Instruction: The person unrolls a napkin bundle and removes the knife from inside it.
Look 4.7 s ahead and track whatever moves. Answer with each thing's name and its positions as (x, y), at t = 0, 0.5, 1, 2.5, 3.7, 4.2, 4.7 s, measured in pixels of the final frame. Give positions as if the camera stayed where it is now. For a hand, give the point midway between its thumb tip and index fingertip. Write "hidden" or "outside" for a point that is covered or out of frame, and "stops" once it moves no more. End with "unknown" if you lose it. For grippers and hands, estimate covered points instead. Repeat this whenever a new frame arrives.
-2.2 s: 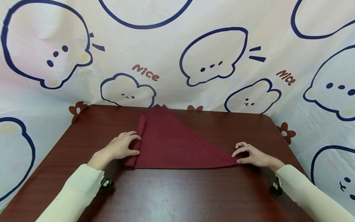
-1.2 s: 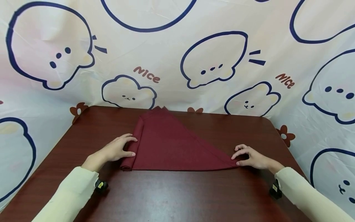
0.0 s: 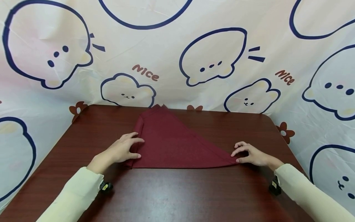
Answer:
left hand: (139, 148) (134, 149) (127, 148) (122, 147) (127, 146) (129, 149) (128, 150)

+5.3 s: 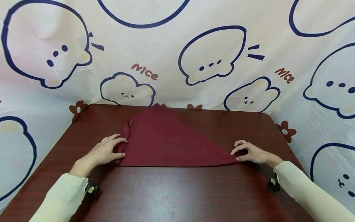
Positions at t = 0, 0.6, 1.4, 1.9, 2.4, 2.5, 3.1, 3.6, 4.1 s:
bronze table knife: (130, 123) (128, 123) (124, 124) (123, 124) (123, 125) (122, 126) (119, 126) (117, 128) (114, 128)
left hand: (124, 148) (120, 147) (115, 147) (115, 147) (121, 149) (121, 149) (113, 147) (110, 146) (105, 146)

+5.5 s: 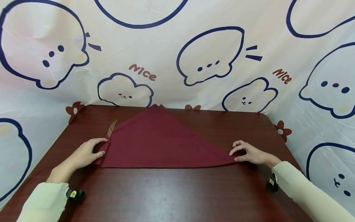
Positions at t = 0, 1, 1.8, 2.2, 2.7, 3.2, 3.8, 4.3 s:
bronze table knife: (112, 129) (111, 129) (109, 130) (109, 130) (107, 129) (105, 130) (100, 130) (100, 130)
left hand: (103, 147) (108, 151) (102, 148) (102, 149) (100, 148) (97, 147) (90, 146) (91, 146)

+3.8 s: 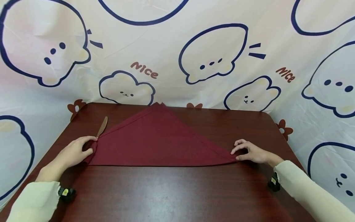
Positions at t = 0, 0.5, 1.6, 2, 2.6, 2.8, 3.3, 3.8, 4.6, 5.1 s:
bronze table knife: (101, 128) (102, 128) (102, 129) (101, 130) (95, 131) (95, 131) (95, 132) (92, 132) stops
left hand: (92, 144) (93, 144) (93, 149) (90, 148) (83, 147) (84, 147) (88, 150) (84, 149) (81, 149) (80, 148)

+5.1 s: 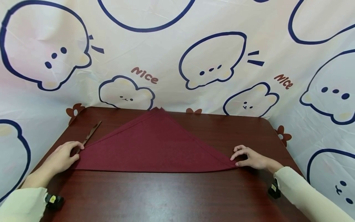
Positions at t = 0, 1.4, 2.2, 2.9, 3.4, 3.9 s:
bronze table knife: (90, 136) (81, 137) (77, 143) stops
left hand: (78, 152) (72, 152) (58, 155) stops

